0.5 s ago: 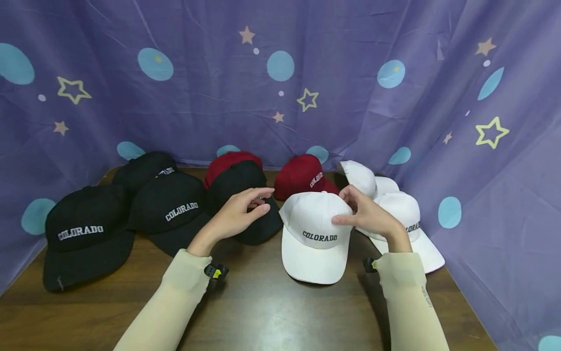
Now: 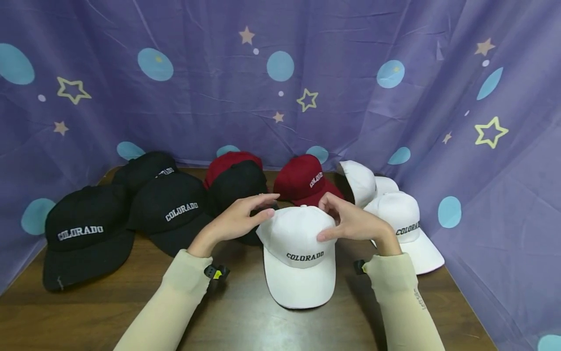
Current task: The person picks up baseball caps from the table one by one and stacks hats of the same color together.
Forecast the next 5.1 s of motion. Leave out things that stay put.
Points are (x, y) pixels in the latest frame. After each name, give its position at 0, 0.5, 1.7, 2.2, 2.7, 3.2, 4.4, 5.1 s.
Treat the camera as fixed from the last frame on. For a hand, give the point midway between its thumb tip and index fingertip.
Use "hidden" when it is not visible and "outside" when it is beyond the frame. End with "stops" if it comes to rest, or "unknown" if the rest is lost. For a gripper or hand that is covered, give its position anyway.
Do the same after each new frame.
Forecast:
white Colorado baseball cap: (298, 255) (290, 262) (269, 265) (264, 263) (262, 262) stops
left hand: (270, 205) (267, 220) (244, 226) (238, 225) (237, 222) (237, 221) (240, 203) (266, 205)
right hand: (315, 226) (302, 228) (282, 232) (277, 230) (276, 229) (277, 228) (331, 191) (394, 187)

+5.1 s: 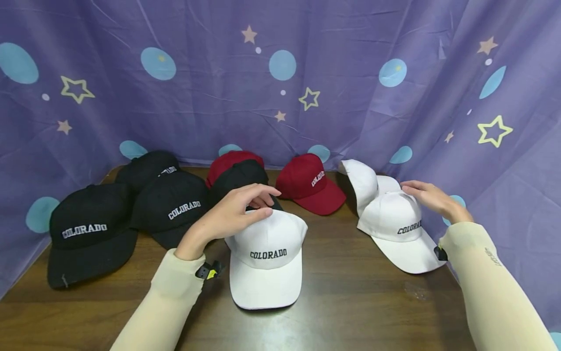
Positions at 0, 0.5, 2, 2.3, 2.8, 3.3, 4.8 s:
white Colorado baseball cap: (400, 229) (401, 241) (313, 247) (294, 249) (274, 251) (270, 249) (266, 256)
left hand: (269, 204) (272, 207) (280, 223) (267, 220) (250, 211) (241, 203) (238, 220)
right hand: (396, 186) (396, 204) (338, 208) (322, 204) (306, 206) (299, 207) (282, 218)

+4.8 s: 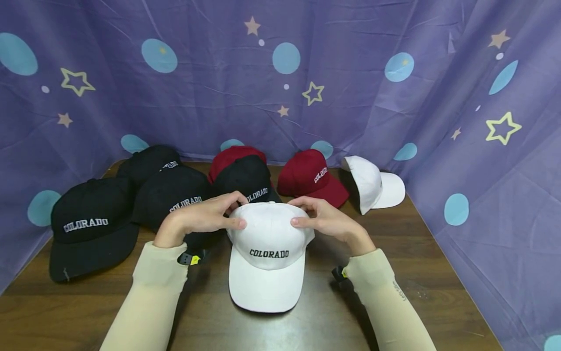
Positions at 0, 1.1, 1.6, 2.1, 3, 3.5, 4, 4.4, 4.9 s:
white Colorado baseball cap: (371, 184) (371, 184) (371, 184) (371, 184) (369, 185) (370, 188) (372, 203) (372, 217) (373, 231)
left hand: (240, 217) (236, 218) (238, 217) (238, 216) (267, 209) (271, 210) (270, 210) (285, 213) (335, 229)
right hand: (285, 215) (283, 217) (285, 215) (298, 203) (359, 168) (362, 174) (359, 182) (362, 194) (362, 202)

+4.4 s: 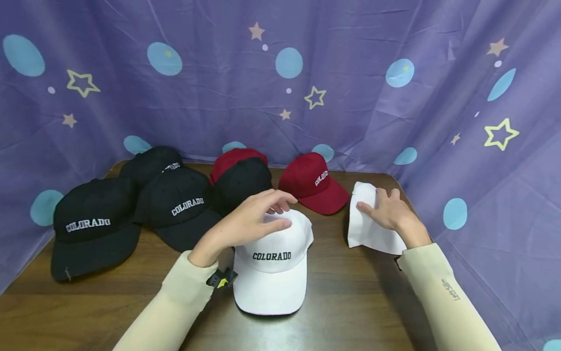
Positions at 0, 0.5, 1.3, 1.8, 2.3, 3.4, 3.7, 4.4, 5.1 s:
white Colorado baseball cap: (373, 219) (373, 233) (367, 248) (336, 264) (300, 266) (278, 256) (277, 256) (273, 259) (272, 259)
left hand: (287, 215) (335, 231) (347, 237) (314, 231) (266, 210) (249, 212) (248, 213) (245, 217) (242, 218)
right hand: (362, 197) (363, 205) (365, 207) (352, 208) (332, 219) (307, 222) (304, 223) (298, 228) (297, 227)

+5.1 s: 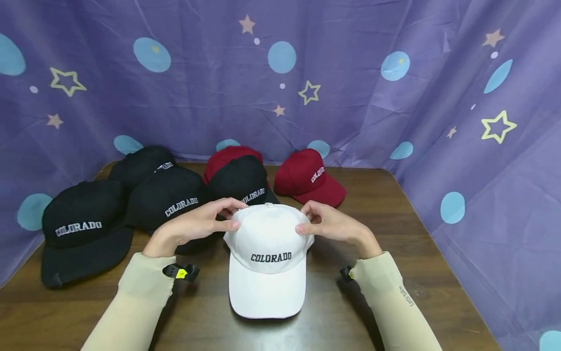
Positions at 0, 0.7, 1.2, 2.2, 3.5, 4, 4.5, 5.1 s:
white Colorado baseball cap: (268, 259) (266, 261) (267, 260) (267, 262) (304, 269) (335, 267) (330, 269) (335, 263)
left hand: (236, 218) (236, 219) (236, 218) (238, 222) (276, 232) (307, 229) (303, 230) (309, 225)
right hand: (293, 226) (294, 226) (292, 221) (288, 224) (324, 230) (353, 230) (351, 233) (354, 227)

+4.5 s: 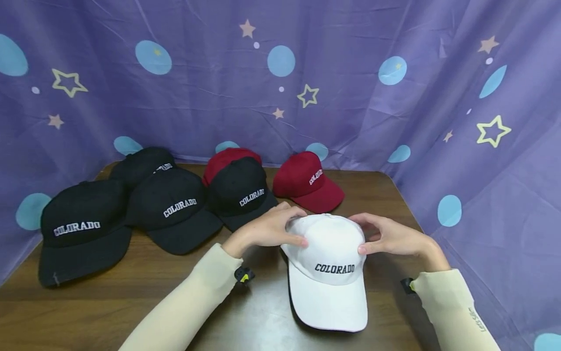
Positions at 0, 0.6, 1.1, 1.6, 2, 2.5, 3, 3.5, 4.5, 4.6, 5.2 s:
white Colorado baseball cap: (327, 269) (332, 263) (370, 250) stops
black Colorado baseball cap: (244, 195) (244, 195) (244, 195) (244, 195) (244, 195) (244, 195) (251, 205) (258, 230) (267, 245) stops
left hand: (301, 231) (307, 226) (344, 214) (312, 198) (231, 169) (215, 175) (225, 185) (236, 196) (248, 205) stops
right hand: (348, 235) (352, 228) (387, 221) (366, 195) (312, 188) (289, 194) (288, 194) (288, 194) (281, 215) stops

